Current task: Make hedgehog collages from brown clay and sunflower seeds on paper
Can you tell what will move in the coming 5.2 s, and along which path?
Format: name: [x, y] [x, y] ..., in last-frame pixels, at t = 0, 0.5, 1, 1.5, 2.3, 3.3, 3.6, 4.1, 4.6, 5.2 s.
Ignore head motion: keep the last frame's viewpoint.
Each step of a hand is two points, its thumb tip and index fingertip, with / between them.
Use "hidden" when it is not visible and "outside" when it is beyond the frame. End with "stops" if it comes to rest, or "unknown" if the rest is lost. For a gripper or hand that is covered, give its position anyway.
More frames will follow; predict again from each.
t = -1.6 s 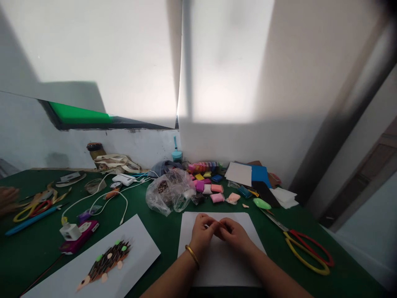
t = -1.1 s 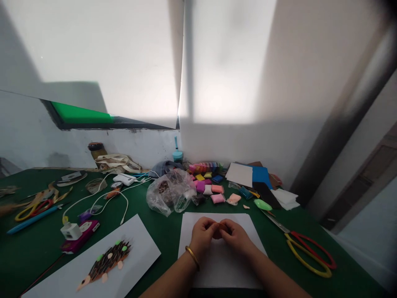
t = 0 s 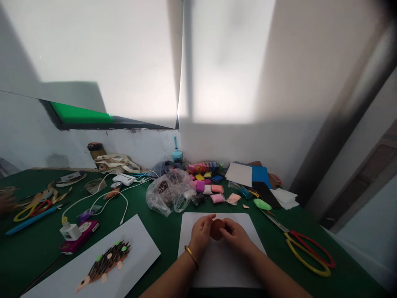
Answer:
flattened brown clay piece: [216, 229] [218, 230] [218, 229] [216, 219] [217, 224] [216, 225] [218, 218] [218, 224] stops
left hand: [212, 217]/[216, 217] [216, 221]/[217, 220] [218, 223]/[218, 222] unknown
right hand: [220, 229]/[219, 230] [220, 229]/[220, 230] [221, 225]/[220, 227] [219, 216]/[217, 216] [222, 224]/[220, 221] [221, 221]/[219, 223] [225, 217]/[221, 214] [221, 219]/[221, 220] [218, 228]/[216, 222] [220, 224]/[218, 220]

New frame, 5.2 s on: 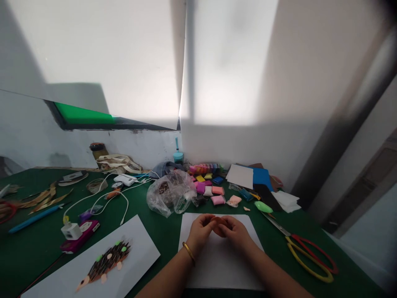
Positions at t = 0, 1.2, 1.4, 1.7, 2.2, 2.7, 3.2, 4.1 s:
left hand: [217, 222]/[215, 219] [209, 214]/[211, 215] [218, 222]/[215, 216] [216, 222]/[217, 219] [218, 223]/[216, 221] [215, 222]/[214, 222] [212, 217]/[216, 220] [217, 222]/[216, 220]

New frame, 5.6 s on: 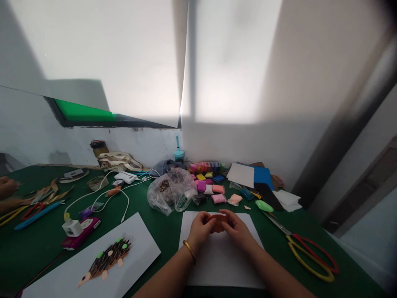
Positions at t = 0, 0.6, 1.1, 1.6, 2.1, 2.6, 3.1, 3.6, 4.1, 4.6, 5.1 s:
tiny brown clay scrap: hidden hidden hidden hidden hidden hidden [226, 211] [225, 215] [223, 218] [224, 213] [223, 213]
right hand: [223, 222]/[220, 212] [227, 215]/[223, 214] [223, 219]/[222, 220] [267, 213]/[267, 217] [274, 213]/[275, 215] [257, 204]/[254, 202] [230, 208]/[226, 211] [227, 213]/[225, 215] [228, 211]/[225, 210] [229, 213]/[224, 211] [226, 215]/[223, 212]

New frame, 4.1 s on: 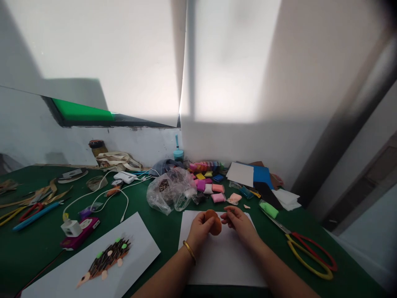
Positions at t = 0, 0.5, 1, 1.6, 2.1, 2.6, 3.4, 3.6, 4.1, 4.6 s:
tiny brown clay scrap: [223, 218] [224, 212] [222, 213] [222, 214] [223, 214] [224, 214] [225, 205] stops
right hand: [228, 211]/[225, 210] [228, 212]/[224, 210] [225, 214]/[222, 212] [224, 214]/[222, 212] [226, 213]/[223, 216] [225, 215]/[223, 214] [227, 206]/[225, 205] [226, 204]/[223, 203] [221, 219]/[218, 213] [222, 220]/[218, 217]

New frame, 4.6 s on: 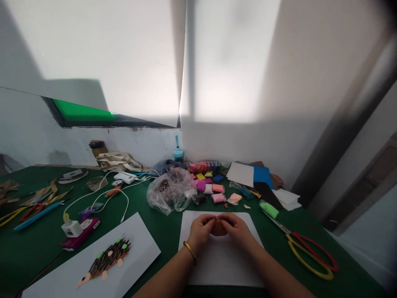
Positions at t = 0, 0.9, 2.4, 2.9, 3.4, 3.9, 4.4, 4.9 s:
left hand: [216, 220]/[217, 217] [217, 219]/[217, 220] [216, 216]/[219, 221] [217, 216]/[219, 221] [211, 212]/[215, 214] [215, 218]/[214, 211] stops

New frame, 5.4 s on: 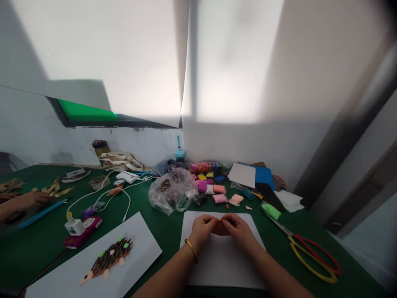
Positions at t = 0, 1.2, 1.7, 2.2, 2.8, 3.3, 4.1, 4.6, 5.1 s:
flattened brown clay piece: [221, 228] [218, 218] [223, 226] [223, 231] [221, 229] [219, 224] [215, 219] [219, 221] [218, 227]
left hand: [218, 219]/[219, 222] [219, 218]/[220, 213] [220, 221]/[219, 216] [221, 222]/[221, 222] [221, 224]/[219, 225] [216, 220]/[211, 209] [207, 210]/[215, 214] [218, 219]/[219, 216] [220, 218]/[220, 222]
right hand: [224, 221]/[222, 220] [228, 221]/[224, 214] [226, 219]/[224, 218] [224, 220]/[223, 225] [223, 222]/[220, 218] [225, 220]/[222, 216] [230, 225]/[221, 216] [226, 220]/[223, 219] [224, 222]/[222, 225]

